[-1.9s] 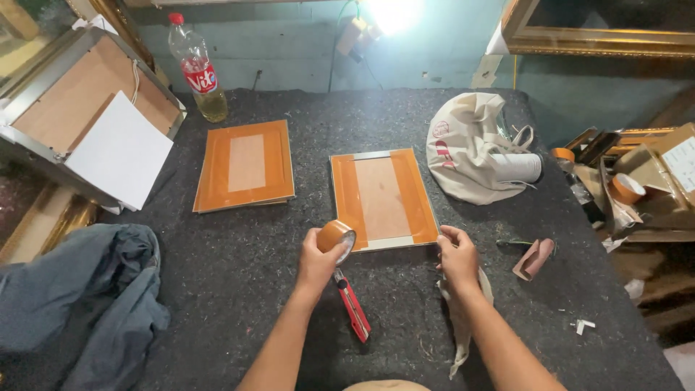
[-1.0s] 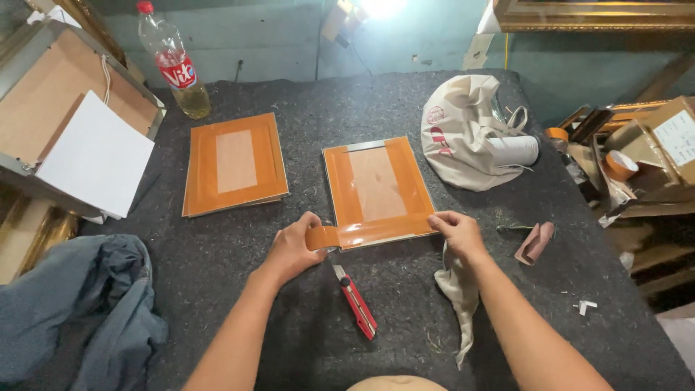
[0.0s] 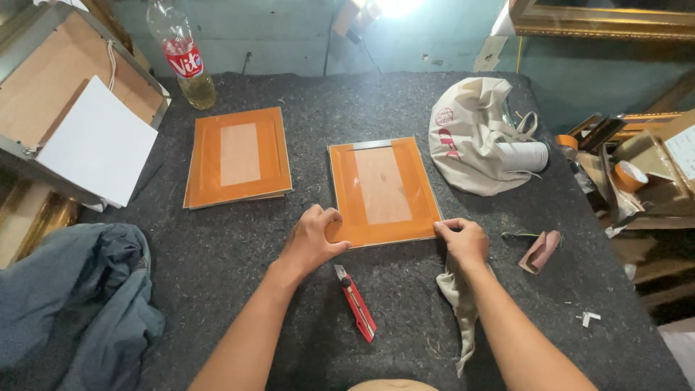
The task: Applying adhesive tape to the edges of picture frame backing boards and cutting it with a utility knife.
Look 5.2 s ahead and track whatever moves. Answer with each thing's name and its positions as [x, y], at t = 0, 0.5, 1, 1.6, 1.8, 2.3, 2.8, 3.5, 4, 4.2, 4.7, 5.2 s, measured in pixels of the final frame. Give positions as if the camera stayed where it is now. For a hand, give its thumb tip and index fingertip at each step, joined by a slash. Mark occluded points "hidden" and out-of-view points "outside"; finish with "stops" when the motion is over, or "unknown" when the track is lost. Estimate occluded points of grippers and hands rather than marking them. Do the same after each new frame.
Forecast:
roll of orange-brown tape: [332, 231] [337, 228] [340, 227] [351, 236] [354, 238] [350, 234] [347, 230] hidden hidden hidden hidden hidden
beige cloth rag: [459, 303] [459, 303] [459, 303] [459, 303] [459, 303] [435, 268] [413, 266] [419, 263] [429, 264] [425, 260] [424, 259] [464, 252]
right hand: [437, 226]/[441, 225] [438, 226]/[453, 216] [439, 226]/[452, 217] [439, 227]/[451, 217] [444, 233]/[455, 222] [426, 259]/[422, 228] [367, 250]/[354, 240] [372, 250]/[356, 237] [388, 257]/[372, 238] [385, 250]/[369, 235] [371, 255]/[364, 242] [423, 246]/[416, 226]

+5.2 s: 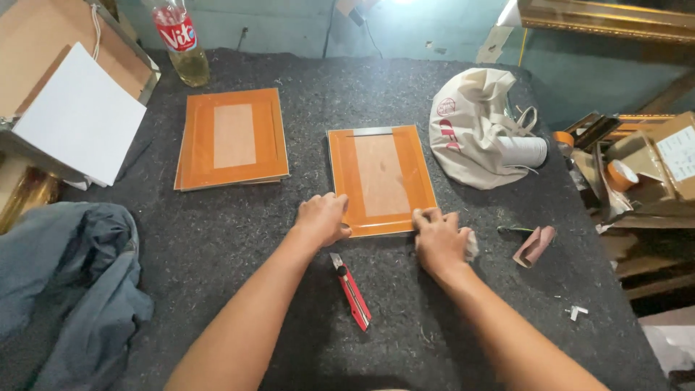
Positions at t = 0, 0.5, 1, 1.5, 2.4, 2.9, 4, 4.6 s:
roll of orange-brown tape: hidden hidden [335, 228] [330, 228] [326, 229] [312, 232] [324, 230] [309, 249]
red utility knife: [352, 293] [352, 293] [352, 293] [352, 293] [349, 295] [351, 258] [356, 289] [360, 287]
beige cloth rag: [463, 245] [460, 256] [422, 247] [416, 246] [406, 259] [406, 259] [406, 259] [426, 277]
left hand: [352, 232]/[340, 212] [350, 231]/[340, 212] [355, 233]/[340, 212] [335, 225]/[326, 210] [333, 219]/[340, 210] [330, 217]/[340, 214] [332, 218]/[342, 214] [317, 264]/[315, 223]
right hand: [421, 237]/[414, 218] [443, 240]/[433, 219] [371, 243]/[350, 229] [370, 250]/[347, 237] [335, 279]/[353, 266] [342, 246]/[354, 248] [341, 278]/[353, 284] [408, 247]/[421, 240]

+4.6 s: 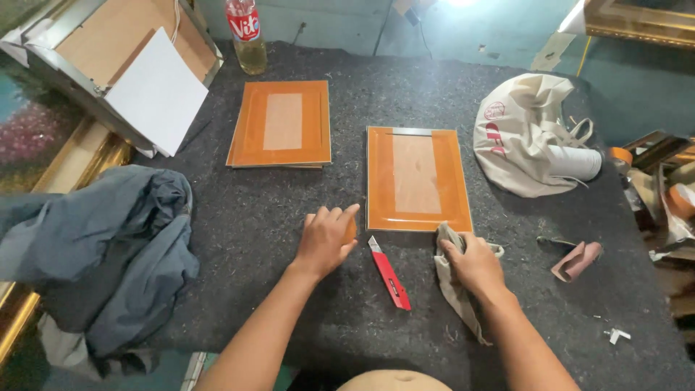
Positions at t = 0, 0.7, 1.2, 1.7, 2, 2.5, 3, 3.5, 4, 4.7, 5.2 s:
roll of orange-brown tape: [346, 231] [394, 238] [358, 199] [350, 195] [352, 197] [356, 198] [356, 197] [359, 199] stops
beige cloth rag: [458, 274] [484, 265] [484, 265] [484, 265] [484, 265] [484, 265] [484, 265] [485, 254] [432, 214] [437, 209] [442, 212]
left hand: [352, 248]/[355, 208] [394, 251]/[406, 205] [348, 213]/[362, 184] [364, 209]/[355, 185] [365, 211]/[356, 189] [367, 214]/[359, 193] [367, 211]/[359, 192] [368, 211]/[360, 192] [369, 210]/[360, 190] [368, 208]/[361, 190] [370, 206]/[369, 188]
right hand: [443, 244]/[456, 239] [411, 231]/[409, 224] [458, 202]/[463, 205] [458, 206]/[463, 206] [458, 210]/[462, 213] [458, 211]/[462, 212] [461, 201]/[484, 200] [465, 241]/[459, 232] [372, 210]/[375, 211] [379, 200]/[380, 200] [383, 204]/[382, 205]

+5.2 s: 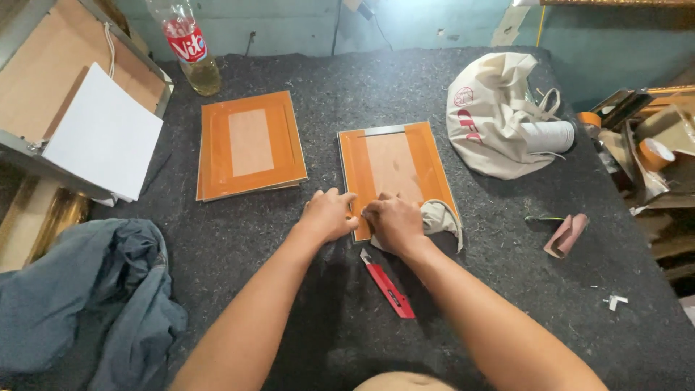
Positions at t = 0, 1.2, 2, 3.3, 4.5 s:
roll of orange-brown tape: [349, 213] [346, 221] [345, 216] [342, 235] [327, 253]
red utility knife: [388, 287] [388, 287] [383, 267] [391, 293] [391, 293]
beige cloth rag: [432, 220] [421, 215] [517, 256] stops
picture frame with orange-taped backing: [395, 177] [395, 177] [395, 177] [395, 177] [375, 206]
left hand: [356, 219]/[351, 200] [351, 221]/[358, 204] [347, 207]/[354, 186] [356, 242]/[353, 211] [346, 264]/[351, 241]
right hand: [369, 215]/[368, 216] [354, 215]/[356, 216] [375, 258]/[381, 257] [405, 231]/[414, 244] [413, 250]/[416, 260]

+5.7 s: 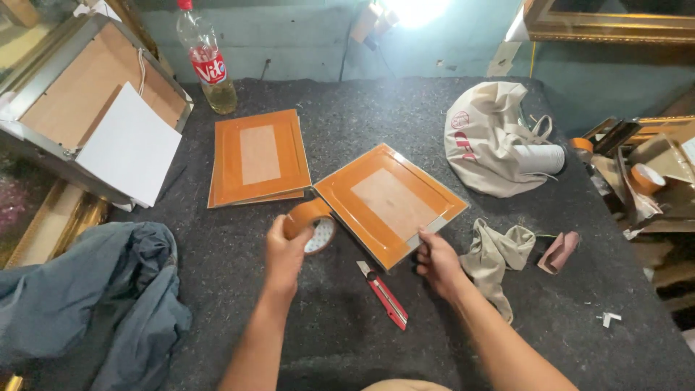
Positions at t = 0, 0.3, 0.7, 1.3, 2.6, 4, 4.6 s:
roll of orange-brown tape: [309, 225] [350, 235] [368, 243] [320, 230] [325, 229] stops
beige cloth rag: [494, 258] [494, 258] [494, 258] [494, 258] [494, 258] [443, 239] [397, 238]
picture frame with orange-taped backing: [390, 203] [398, 190] [389, 194] stops
left hand: [317, 232]/[310, 222] [359, 255]/[347, 242] [372, 267]/[365, 246] [324, 244]/[319, 220] [339, 243]/[332, 226] stops
right hand: [420, 228]/[423, 240] [413, 223]/[412, 236] [405, 215]/[389, 230] [441, 223]/[445, 227] [443, 235]/[446, 236] [450, 241]/[452, 215] [390, 243]/[393, 240]

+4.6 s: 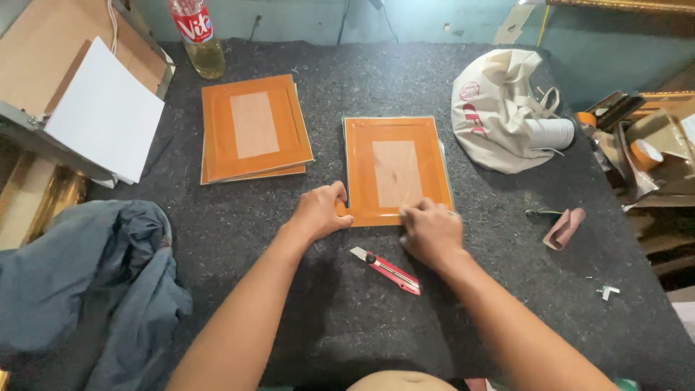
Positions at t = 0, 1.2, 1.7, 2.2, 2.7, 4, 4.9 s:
red utility knife: [390, 273] [390, 273] [390, 273] [390, 273] [390, 273] [368, 244] [374, 282]
beige cloth rag: [432, 224] [386, 205] [411, 219] [484, 222] [423, 214] [489, 251] [489, 251]
left hand: [355, 222]/[341, 202] [352, 221]/[342, 203] [357, 216]/[353, 196] [355, 217]/[353, 197] [359, 221]/[357, 198] [343, 210]/[355, 200] [337, 215]/[350, 192]
right hand: [404, 223]/[406, 220] [362, 219]/[354, 216] [388, 233]/[374, 222] [462, 229]/[446, 213] [400, 227]/[382, 220] [357, 237]/[366, 244] [358, 275]/[375, 282]

